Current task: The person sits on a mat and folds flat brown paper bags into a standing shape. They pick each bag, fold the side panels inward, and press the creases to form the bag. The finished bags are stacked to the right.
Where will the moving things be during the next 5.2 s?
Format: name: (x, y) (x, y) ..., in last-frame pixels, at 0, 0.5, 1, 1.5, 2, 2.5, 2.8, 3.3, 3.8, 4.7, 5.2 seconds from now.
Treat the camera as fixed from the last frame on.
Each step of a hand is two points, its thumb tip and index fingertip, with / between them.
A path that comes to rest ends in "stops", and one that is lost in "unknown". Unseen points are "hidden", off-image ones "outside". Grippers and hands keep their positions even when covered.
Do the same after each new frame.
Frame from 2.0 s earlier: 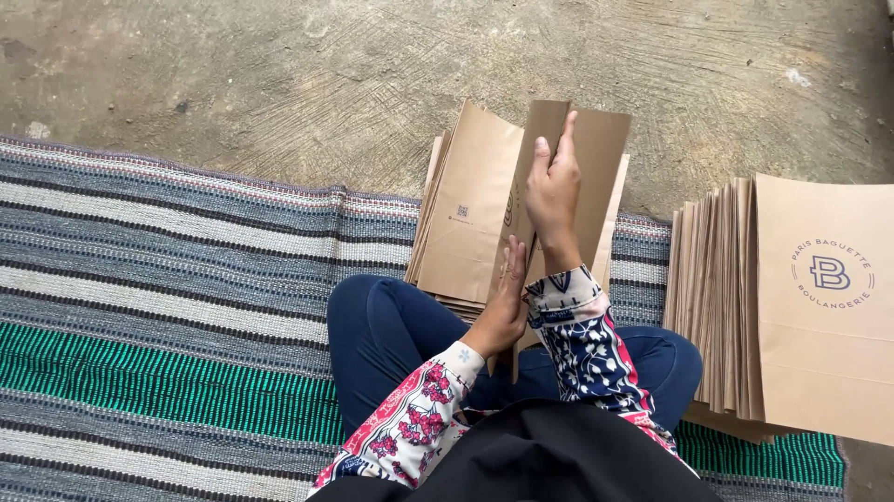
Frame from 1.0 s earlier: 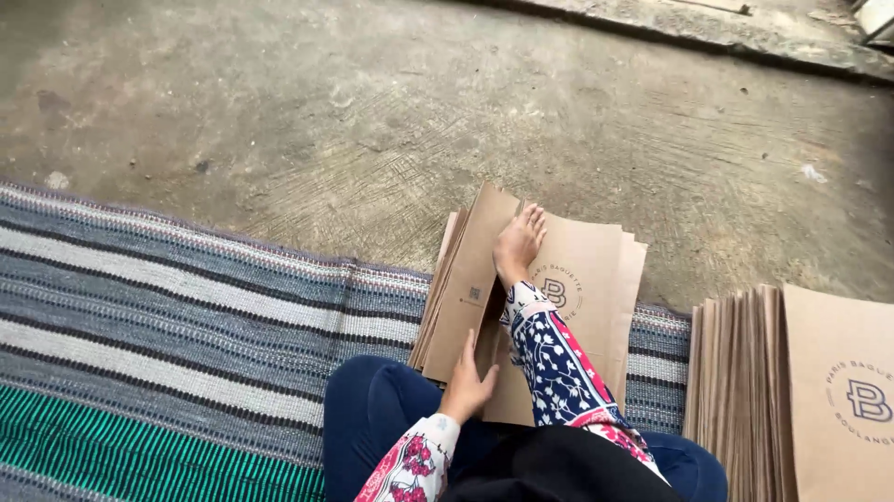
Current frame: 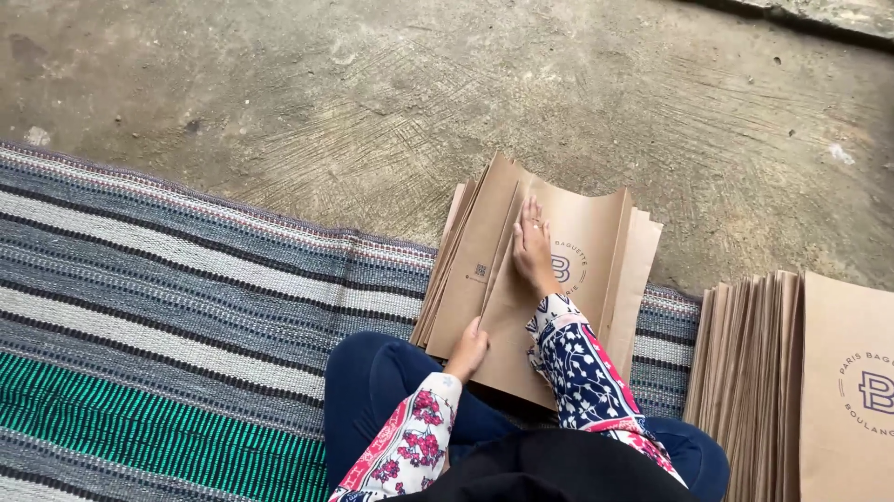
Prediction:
left hand: (478, 335)/(483, 314) (494, 349)/(476, 306) (489, 353)/(472, 310) (502, 346)/(501, 316) (516, 360)/(499, 314) (522, 353)/(497, 312) (520, 355)/(495, 309) (503, 356)/(492, 313) (520, 346)/(498, 312) (507, 302)/(504, 269) (504, 300)/(505, 272)
right hand: (516, 224)/(526, 197) (501, 229)/(510, 203) (499, 231)/(509, 205) (488, 232)/(506, 207) (489, 230)/(509, 206) (505, 186)/(517, 167) (512, 207)/(521, 183) (490, 246)/(511, 222) (524, 370)/(523, 348) (475, 397)/(475, 367) (542, 413)/(539, 413)

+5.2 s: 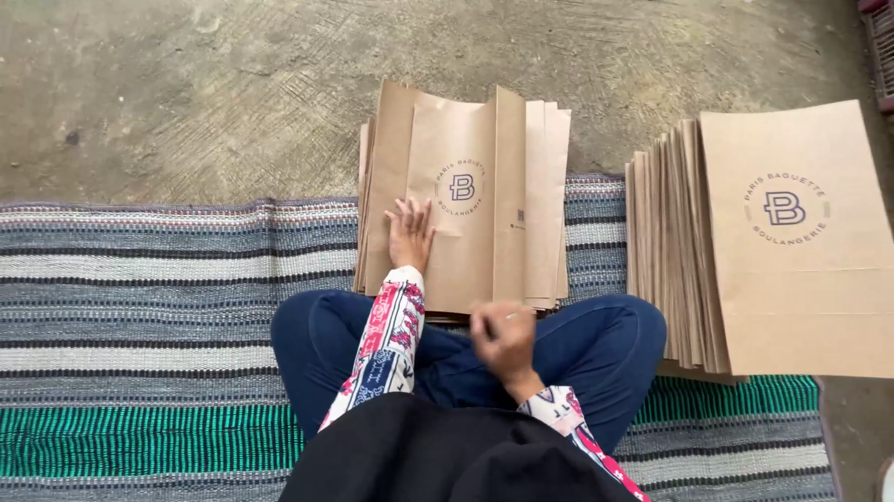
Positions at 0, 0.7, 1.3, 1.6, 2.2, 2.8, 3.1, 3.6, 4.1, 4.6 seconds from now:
left hand: (435, 229)/(429, 202) (482, 247)/(456, 232) (445, 250)/(436, 254) (449, 250)/(437, 255) (459, 256)/(437, 254) (456, 255)/(442, 257) (459, 256)/(438, 256) (461, 259)/(449, 260) (463, 255)/(443, 251) (462, 260)/(427, 243)
right hand: (474, 316)/(472, 317) (479, 271)/(503, 253) (473, 284)/(495, 273) (473, 288)/(499, 267) (487, 282)/(498, 264) (486, 297)/(498, 274) (481, 293)/(495, 271) (488, 256)/(501, 239) (486, 252)/(490, 236) (488, 227)/(504, 212)

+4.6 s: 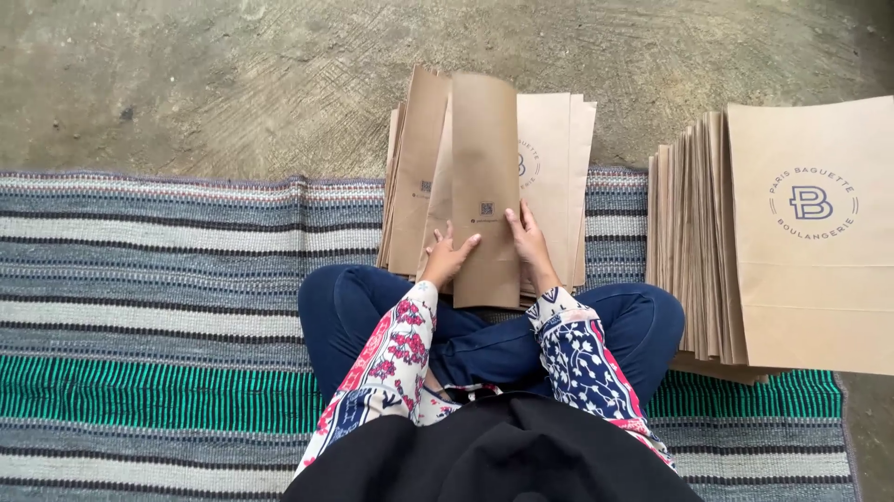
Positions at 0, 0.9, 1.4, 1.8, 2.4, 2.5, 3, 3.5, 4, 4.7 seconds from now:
left hand: (480, 238)/(447, 223) (486, 207)/(461, 199) (477, 203)/(475, 195) (475, 205)/(474, 199) (478, 209)/(477, 200) (479, 210)/(476, 202) stops
right hand: (507, 207)/(523, 196) (511, 197)/(501, 212) (521, 166)/(532, 152) (517, 171)/(525, 157) (522, 170)/(510, 193) (527, 177)/(509, 183) (525, 138)/(540, 134) (514, 139)/(533, 123) (514, 143)/(534, 125) (525, 143)/(528, 133)

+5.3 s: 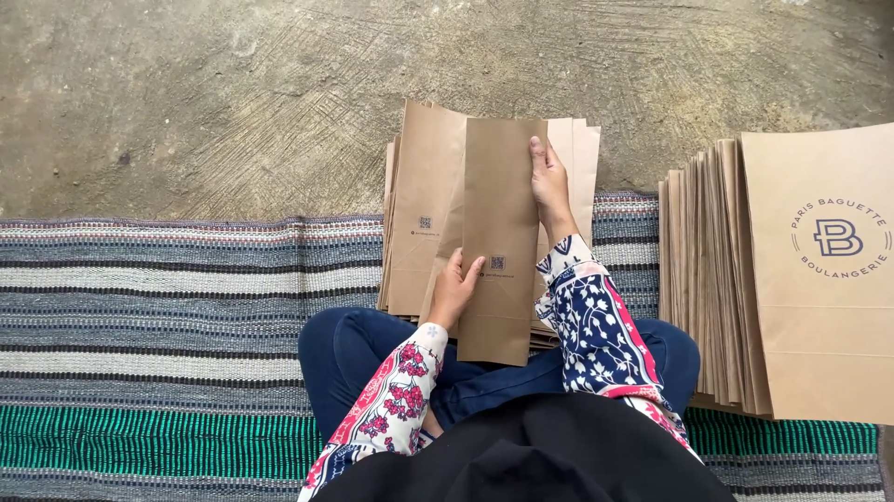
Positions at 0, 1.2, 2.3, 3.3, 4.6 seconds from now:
left hand: (482, 257)/(479, 248) (484, 264)/(475, 246) (514, 277)/(518, 230) (532, 348)/(538, 292) (536, 337)/(542, 297)
right hand: (529, 137)/(535, 126) (531, 181)/(540, 173) (519, 236)/(529, 227) (524, 227)/(543, 221) (499, 219)/(516, 187)

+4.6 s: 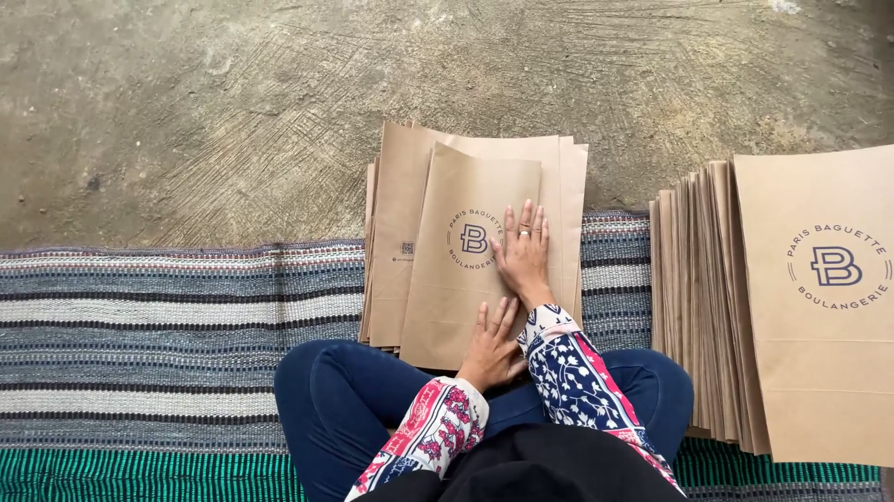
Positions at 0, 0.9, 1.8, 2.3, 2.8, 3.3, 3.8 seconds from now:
left hand: (531, 362)/(536, 320) (540, 360)/(541, 310) (537, 361)/(547, 309) (549, 366)/(548, 315) (542, 355)/(551, 321) (533, 346)/(538, 324) (511, 346)/(512, 313)
right hand: (491, 239)/(508, 205) (513, 227)/(509, 200) (501, 211)/(510, 180) (492, 182)/(509, 154) (486, 185)/(506, 154) (481, 274)/(490, 242) (477, 256)/(485, 222)

